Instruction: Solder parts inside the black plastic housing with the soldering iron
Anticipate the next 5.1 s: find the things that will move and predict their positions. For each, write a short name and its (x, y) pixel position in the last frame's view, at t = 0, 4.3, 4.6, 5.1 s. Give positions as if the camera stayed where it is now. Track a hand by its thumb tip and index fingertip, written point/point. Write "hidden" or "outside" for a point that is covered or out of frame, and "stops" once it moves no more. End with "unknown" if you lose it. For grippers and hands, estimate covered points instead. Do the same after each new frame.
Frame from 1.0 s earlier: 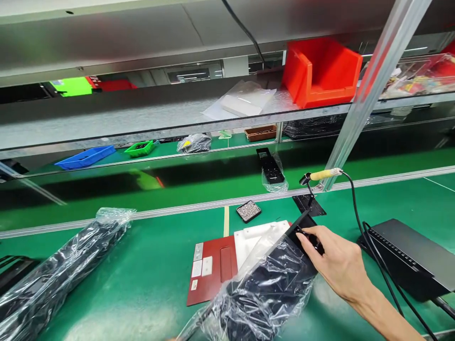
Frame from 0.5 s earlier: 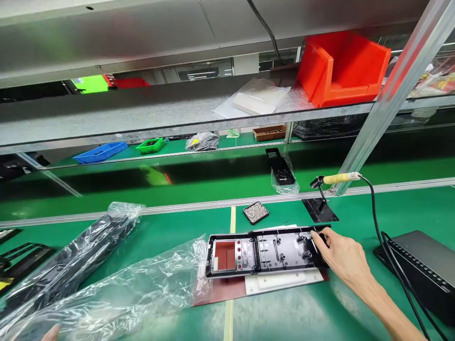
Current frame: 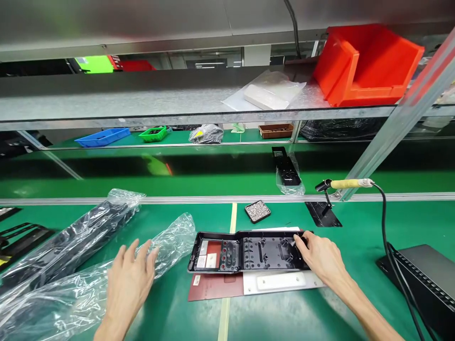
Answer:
clear plastic bag: (100, 282) (129, 274) stops
yellow-handled soldering iron: (343, 184) (347, 215) (308, 229) (300, 236)
left hand: (155, 254)/(155, 244) (271, 268)/(283, 260) (260, 267)/(266, 257) (254, 268)/(261, 258)
right hand: (298, 236)/(305, 247) (380, 195)/(364, 207) (326, 201)/(317, 219) (314, 212)/(308, 229)

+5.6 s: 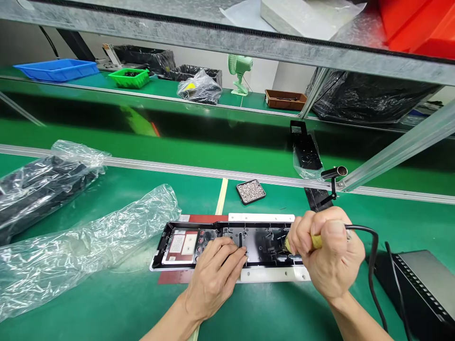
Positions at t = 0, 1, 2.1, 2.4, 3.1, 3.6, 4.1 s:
left hand: (239, 258)/(248, 251) (247, 189)/(246, 193) (271, 232)/(270, 236) (272, 232)/(270, 238) (260, 216)/(263, 214) (253, 192)/(248, 196) (253, 193)/(248, 197)
right hand: (329, 218)/(317, 238) (320, 216)/(312, 239) (323, 217)/(317, 237) stops

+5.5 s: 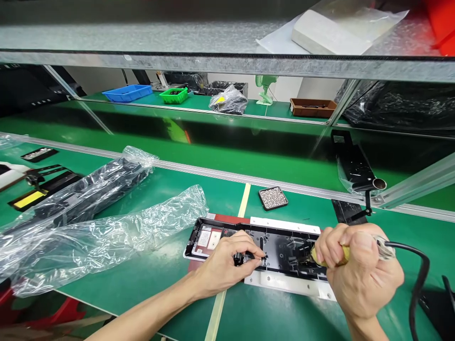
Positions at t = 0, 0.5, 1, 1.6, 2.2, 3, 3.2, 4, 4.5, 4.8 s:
left hand: (261, 261)/(267, 260) (263, 262)/(265, 263) (268, 256)/(269, 262) (262, 260)/(270, 258) (266, 196)/(264, 200) (274, 199)/(268, 199) (268, 196)/(267, 199) (269, 236)/(270, 240) (264, 238)/(268, 239) (268, 238)/(272, 240)

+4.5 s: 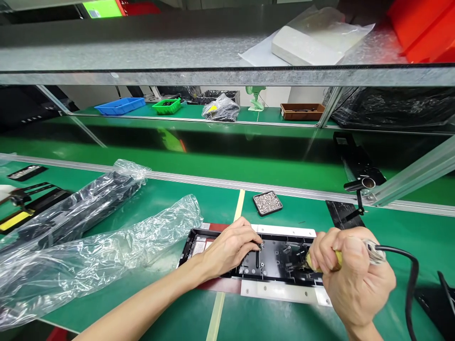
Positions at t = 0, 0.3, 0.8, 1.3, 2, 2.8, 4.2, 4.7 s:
black plastic housing: (253, 257) (253, 257) (253, 257) (253, 257) (253, 257) (247, 260) (242, 262) (241, 259)
left hand: (259, 245)/(264, 246) (263, 246)/(267, 247) (261, 244)/(262, 246) (261, 246)/(266, 247) (252, 246)/(264, 246) (255, 264)/(258, 260) (257, 274)/(256, 272) (257, 273)/(257, 271)
right hand: (343, 233)/(341, 253) (344, 233)/(340, 252) (343, 233)/(340, 253) (344, 233)/(340, 253) (344, 233)/(342, 252) (334, 233)/(329, 251) (346, 234)/(339, 252) (349, 231)/(339, 246)

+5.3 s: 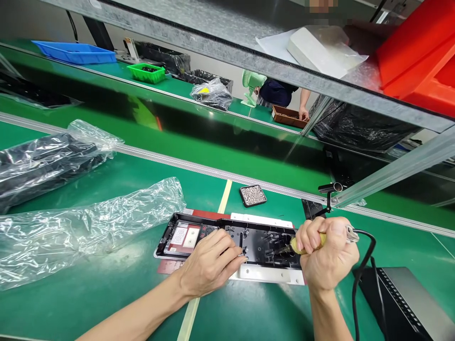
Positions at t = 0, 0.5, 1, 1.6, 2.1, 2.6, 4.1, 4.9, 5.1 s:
right hand: (337, 220)/(325, 234) (334, 220)/(323, 234) (322, 226)/(317, 242) (323, 221)/(314, 236) (323, 227)/(316, 231) (332, 229)/(313, 237) (337, 225)/(318, 241) (336, 228)/(315, 242) (335, 229)/(315, 243)

